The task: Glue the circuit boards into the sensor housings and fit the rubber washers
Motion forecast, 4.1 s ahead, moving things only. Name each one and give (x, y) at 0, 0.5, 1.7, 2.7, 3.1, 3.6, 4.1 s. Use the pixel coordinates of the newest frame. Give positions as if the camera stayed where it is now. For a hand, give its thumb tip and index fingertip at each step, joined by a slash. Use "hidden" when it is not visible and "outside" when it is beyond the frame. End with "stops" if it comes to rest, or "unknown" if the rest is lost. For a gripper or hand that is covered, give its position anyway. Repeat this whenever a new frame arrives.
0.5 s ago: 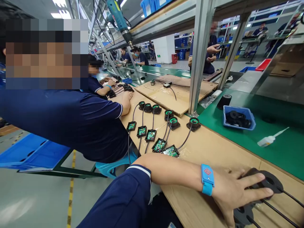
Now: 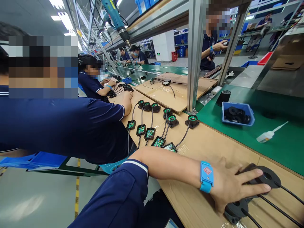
black sensor housing with cable and circuit box: (172, 121) (172, 121) (172, 121) (172, 121) (171, 121) (182, 122) (183, 124)
bunch of capped black sensor housings with cables: (252, 189) (251, 190) outside stops
left hand: (226, 212)/(267, 187) (222, 197)/(281, 192) (175, 178)/(180, 160) (147, 178)/(151, 171) (163, 146)/(168, 137) (182, 123)/(183, 118) (186, 126)/(190, 123)

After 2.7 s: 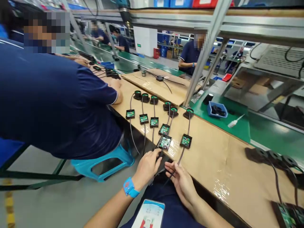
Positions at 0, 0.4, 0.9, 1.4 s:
black sensor housing with cable and circuit box: (174, 112) (174, 112) (177, 115) (179, 117)
left hand: (162, 156)/(162, 151) (174, 129)/(176, 123) (181, 114)/(181, 111) (185, 117)/(187, 115)
right hand: (175, 161)/(171, 164) (186, 164)/(184, 164) (223, 157)/(217, 158) (246, 152)/(235, 154)

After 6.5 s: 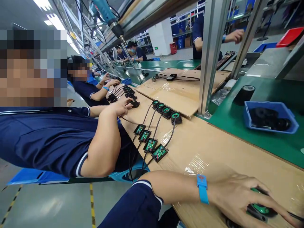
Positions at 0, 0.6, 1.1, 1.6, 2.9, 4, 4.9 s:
black sensor housing with cable and circuit box: (242, 215) (249, 225) (246, 226) outside (250, 224) outside outside
black sensor housing with cable and circuit box: (260, 204) (256, 195) (254, 196) (257, 199) (255, 196) stops
left hand: outside/(287, 221) outside/(270, 210) (255, 216)/(261, 200) (256, 226)/(264, 203) (211, 186)/(223, 155) outside/(275, 226) outside

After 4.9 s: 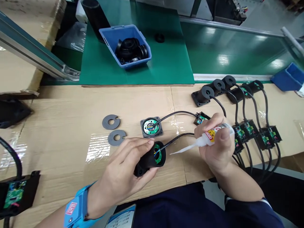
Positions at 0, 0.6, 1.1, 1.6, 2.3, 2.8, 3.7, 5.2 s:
black sensor housing with cable and circuit box: (152, 158) (153, 160) (152, 159) (154, 159) (158, 158) (160, 159) stops
black sensor housing with cable and circuit box: (152, 127) (152, 127) (152, 127) (152, 127) (152, 127) (152, 127) (151, 128) (146, 142)
white glue bottle: (213, 136) (199, 142) (197, 141) (197, 142) (197, 139) (193, 142) (205, 118) (182, 120)
left hand: (154, 160)/(153, 146) (154, 160)/(155, 150) (154, 160)/(156, 149) (156, 162)/(155, 146) (163, 167)/(164, 145) (164, 170)/(165, 145) (157, 137)/(145, 117) (154, 146)/(150, 126)
right hand: (222, 129)/(205, 132) (192, 143)/(189, 141) (192, 143)/(187, 141) (189, 145)/(186, 141) (188, 141)/(188, 141) (178, 151)/(183, 145) (207, 110)/(197, 120) (174, 121)/(177, 121)

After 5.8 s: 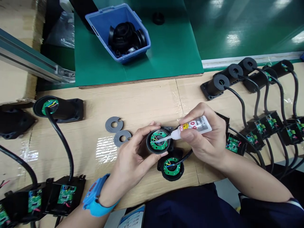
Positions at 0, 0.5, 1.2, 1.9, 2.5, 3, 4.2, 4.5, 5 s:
black sensor housing with cable and circuit box: (171, 166) (171, 166) (171, 166) (171, 166) (172, 165) (170, 164) (175, 161) (174, 162) (170, 159)
black sensor housing with cable and circuit box: (158, 141) (159, 141) (157, 132) stops
white glue bottle: (193, 128) (190, 128) (211, 108) (173, 52) (170, 55) stops
dark notched rubber washer: (123, 138) (123, 138) (123, 138) (118, 139) (162, 167) (147, 175) (176, 164) (174, 166) (170, 161)
left hand: (166, 152)/(160, 129) (167, 153)/(159, 128) (164, 143)/(159, 119) (114, 148)/(116, 143) (175, 173)/(161, 178) (152, 189)/(151, 183) (168, 173)/(180, 156) (172, 180)/(181, 156) (164, 165)/(170, 152)
right hand: (179, 131)/(183, 128) (175, 136)/(181, 128) (214, 100)/(201, 105) (162, 55)/(172, 38) (191, 159)/(193, 156) (192, 162)/(196, 162) (189, 189)/(189, 183) (177, 183)/(176, 175) (179, 182)/(176, 176)

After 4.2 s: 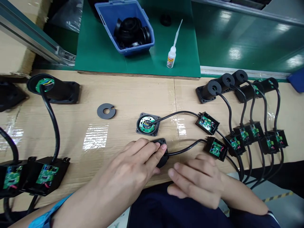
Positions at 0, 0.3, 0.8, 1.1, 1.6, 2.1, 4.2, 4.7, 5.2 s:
dark notched rubber washer: (161, 157) (159, 160) (156, 155) stops
left hand: (151, 163)/(166, 149) (154, 172)/(167, 150) (149, 157)/(157, 145) (149, 156)/(165, 152) stops
right hand: (169, 180)/(170, 175) (159, 175)/(159, 167) (161, 174)/(160, 169) (161, 180)/(163, 172) (155, 190)/(161, 204) (155, 205)/(171, 209) unknown

